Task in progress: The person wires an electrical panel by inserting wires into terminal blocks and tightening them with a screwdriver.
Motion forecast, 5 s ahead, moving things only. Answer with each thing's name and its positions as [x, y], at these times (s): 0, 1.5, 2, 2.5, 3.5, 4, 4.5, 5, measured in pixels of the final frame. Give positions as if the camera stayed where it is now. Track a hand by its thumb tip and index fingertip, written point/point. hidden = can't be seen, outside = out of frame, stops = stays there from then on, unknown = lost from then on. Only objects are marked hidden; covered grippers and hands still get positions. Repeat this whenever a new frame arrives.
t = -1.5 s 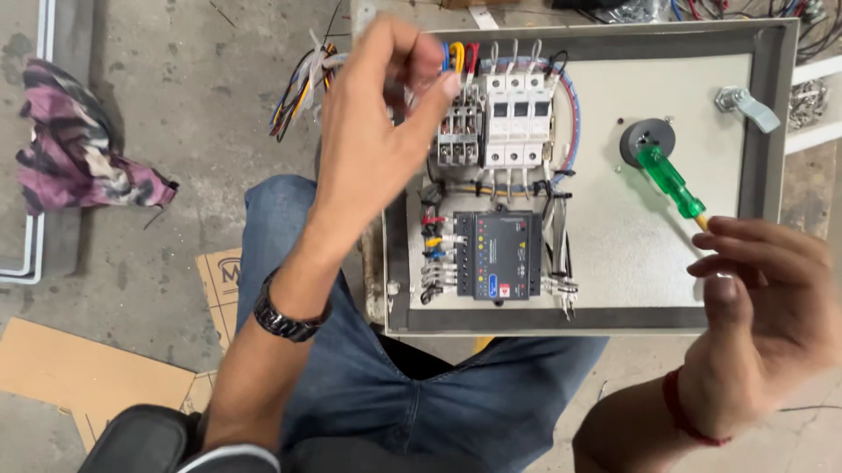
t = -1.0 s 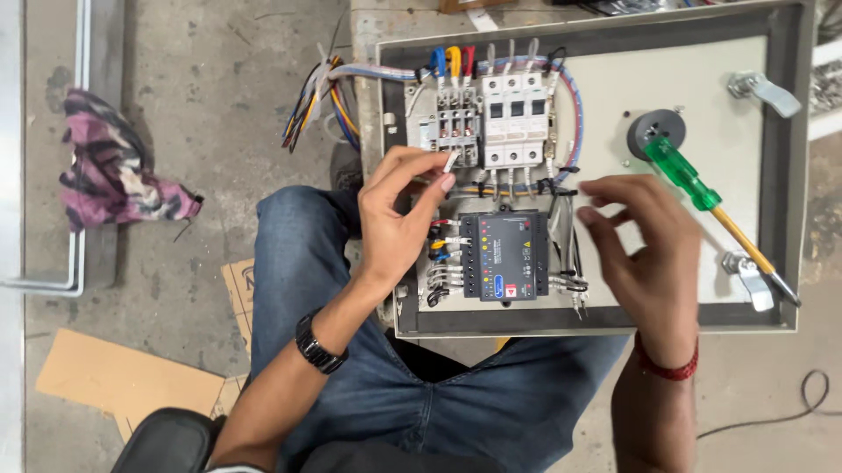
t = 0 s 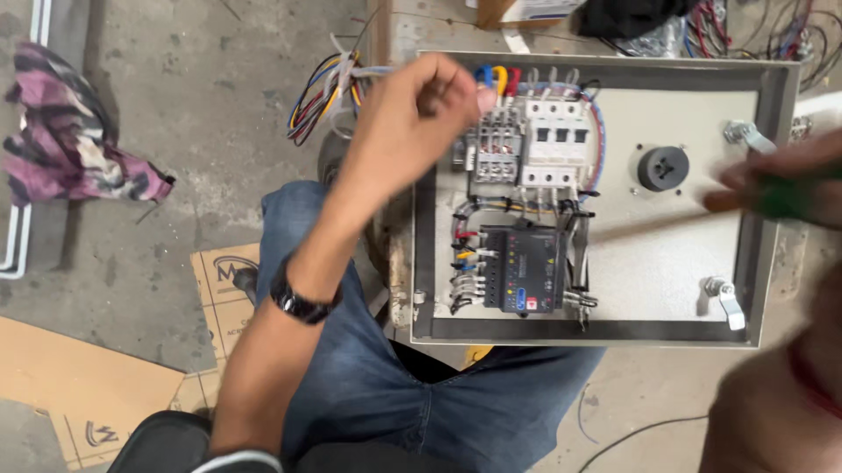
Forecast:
large green-handled screwdriver: [737, 201] [603, 168] [602, 136] [591, 161] [558, 148] [557, 140] [551, 142] [550, 140]
black panel lead with white ferrule: hidden [477, 169] [468, 168] [480, 182] [470, 193] [448, 188] hidden hidden
left hand: [485, 102]/[476, 97] [478, 180]/[483, 157] [469, 177]/[473, 156] [482, 192]/[480, 172] [472, 197]/[473, 197] [463, 194]/[455, 198] [470, 183]/[478, 146] [465, 177]/[473, 146]
right hand: [705, 184]/[694, 174] [599, 145]/[599, 128] [632, 139]/[620, 117] [624, 189]/[573, 150] [621, 179]/[627, 137] [566, 208]/[568, 62] [554, 163]/[548, 135] [618, 181]/[591, 128]

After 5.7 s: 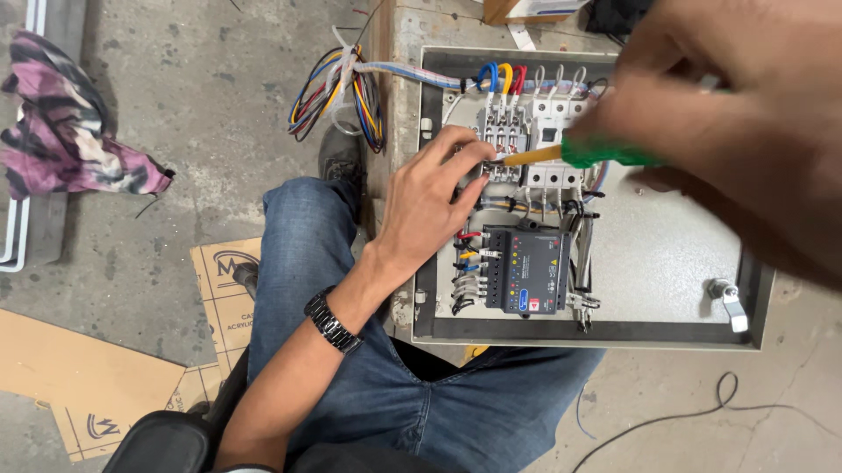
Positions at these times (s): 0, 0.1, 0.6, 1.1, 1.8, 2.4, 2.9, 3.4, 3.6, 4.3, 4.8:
large green-handled screwdriver: [579, 150] [590, 143] [568, 157] [582, 165] [575, 163] [603, 156] [588, 165] [821, 218] outside [741, 241] [743, 249]
small terminal screw: hidden hidden hidden hidden hidden hidden hidden [510, 203] [541, 216] [617, 248] [605, 244]
left hand: [483, 178]/[488, 154] [482, 178]/[487, 154] [483, 181]/[486, 156] [479, 173]/[483, 151] [478, 174]/[483, 152] [477, 176]/[485, 153] [470, 180]/[481, 158] [525, 203]/[529, 190] [636, 269]/[644, 256] [625, 265]/[636, 251] [641, 314]/[682, 272]
right hand: [593, 177]/[574, 156] [591, 233]/[599, 69] [604, 195]/[577, 140] [623, 212]/[605, 130] [620, 211]/[659, 144] [603, 231]/[619, 101] [605, 211]/[633, 131] outside [831, 339]/[830, 342] [708, 269]/[735, 265] [713, 283]/[728, 268]

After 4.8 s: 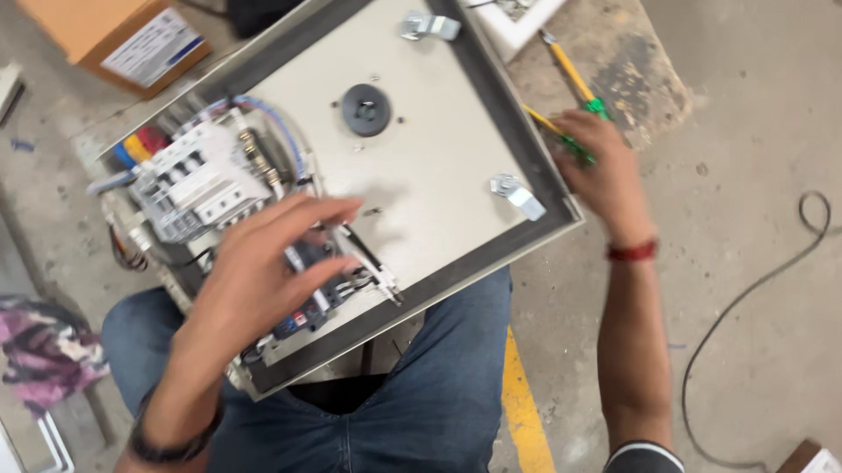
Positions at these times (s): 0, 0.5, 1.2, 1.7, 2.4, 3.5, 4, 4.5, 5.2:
small green-handled screwdriver: [563, 137] [575, 154] hidden hidden hidden hidden hidden hidden hidden
black panel lead with white ferrule: [191, 260] [173, 256] [148, 251] [156, 246] [166, 261] [136, 258] [136, 258] [136, 258] hidden
short black wire with white ferrules: hidden hidden hidden hidden [352, 228] [352, 228] [352, 228] [352, 228] [383, 196]
short white wire: hidden hidden hidden hidden [420, 210] [371, 226] stops
left hand: [353, 270]/[356, 207] outside [158, 251]/[154, 240] [164, 241]/[151, 229] [169, 250]/[140, 236] outside unknown
right hand: [575, 146]/[572, 122] [605, 170]/[601, 162] [560, 131]/[564, 128] [473, 251]/[477, 231] [435, 228]/[441, 217] [348, 259]/[344, 245] [345, 271]/[342, 256] [347, 259]/[343, 241] [373, 192]/[381, 187]

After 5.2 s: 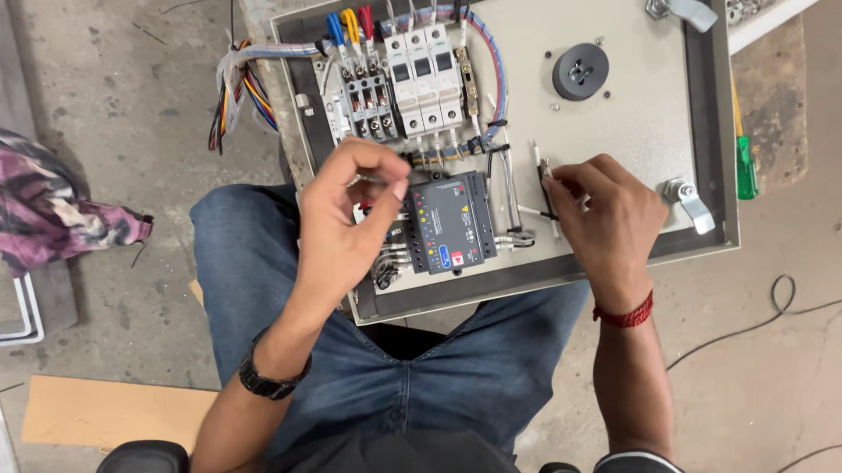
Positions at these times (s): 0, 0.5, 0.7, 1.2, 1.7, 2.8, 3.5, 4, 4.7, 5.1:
black panel lead with white ferrule: hidden hidden hidden [340, 152] [342, 151] [331, 150] [351, 160] [325, 151] [317, 145] [314, 146]
short black wire with white ferrules: [549, 181] [469, 143] [441, 163] [450, 161] [558, 193] [612, 185] [494, 222] [526, 181] [556, 189] [599, 169]
left hand: [405, 178]/[403, 163] [426, 82]/[428, 45] [337, 104]/[316, 84] [348, 155]/[350, 138] [345, 157]/[347, 142] [333, 152]/[332, 143] [356, 168]/[357, 149] [327, 160]/[331, 143] [318, 150]/[319, 143] [315, 146]/[318, 140]
right hand: [548, 174]/[558, 172] [458, 112]/[463, 108] [418, 127]/[421, 123] [444, 171]/[447, 157] [552, 176]/[555, 168] [615, 168]/[616, 150] [500, 231]/[504, 217] [526, 177]/[539, 164] [560, 206]/[569, 205] [610, 191]/[619, 190]

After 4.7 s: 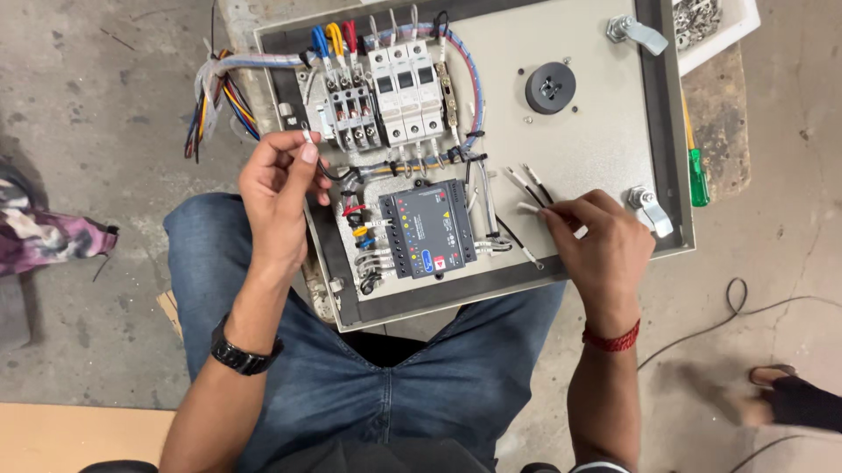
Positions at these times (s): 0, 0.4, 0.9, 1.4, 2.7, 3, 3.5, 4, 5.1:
black panel lead with white ferrule: [311, 145] [308, 146] [306, 143] [304, 142] [355, 160] [353, 168] [343, 171] [344, 179] hidden
short black wire with ring lug: [514, 239] [514, 239] [515, 238] [554, 218] [364, 116] [345, 115] [354, 116] [358, 149] [384, 180]
short black wire with white ferrules: [541, 191] [580, 173] [556, 190] stops
left hand: [312, 150]/[313, 143] [309, 146]/[312, 140] [307, 146]/[308, 139] [306, 146]/[307, 139] [350, 165]/[350, 146] [356, 182]/[351, 168] [353, 183]/[343, 156] [350, 181]/[344, 166] [355, 192]/[375, 165]
right hand: [544, 207]/[553, 206] [590, 194]/[599, 192] [518, 247]/[533, 244] [556, 240]/[572, 187] [344, 141]/[355, 131] [342, 122]/[353, 125] [350, 149]/[364, 135] [351, 170]/[360, 155] [416, 204]/[388, 201]

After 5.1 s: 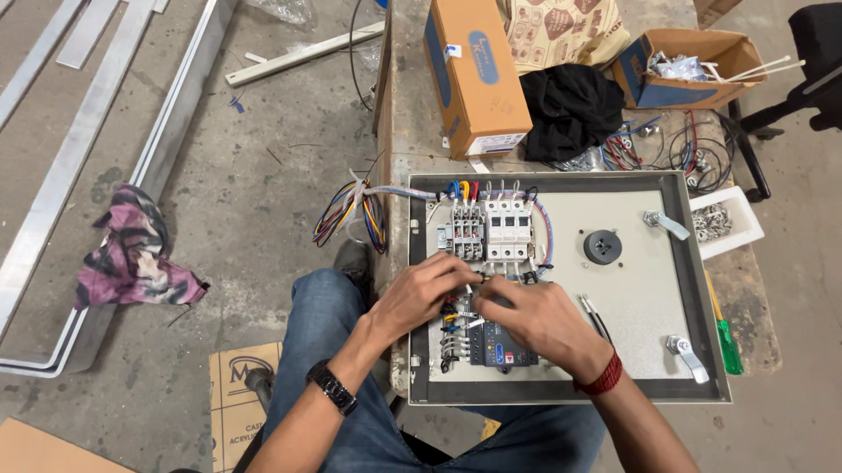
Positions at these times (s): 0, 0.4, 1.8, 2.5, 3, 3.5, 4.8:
short black wire with ring lug: [479, 286] [477, 278] [434, 234] [452, 235] [448, 239] [450, 241] [457, 266]
left hand: [450, 291]/[473, 275] [449, 288]/[462, 268] [449, 280]/[452, 270] [454, 281]/[455, 268] [456, 271]/[453, 266] [451, 281]/[452, 273] [450, 259]/[457, 251]
right hand: [499, 309]/[480, 301] [465, 296]/[476, 291] [446, 251]/[437, 242] [457, 248]/[452, 245] [459, 254]/[449, 247] [457, 259]/[446, 254] [438, 280]/[454, 271]

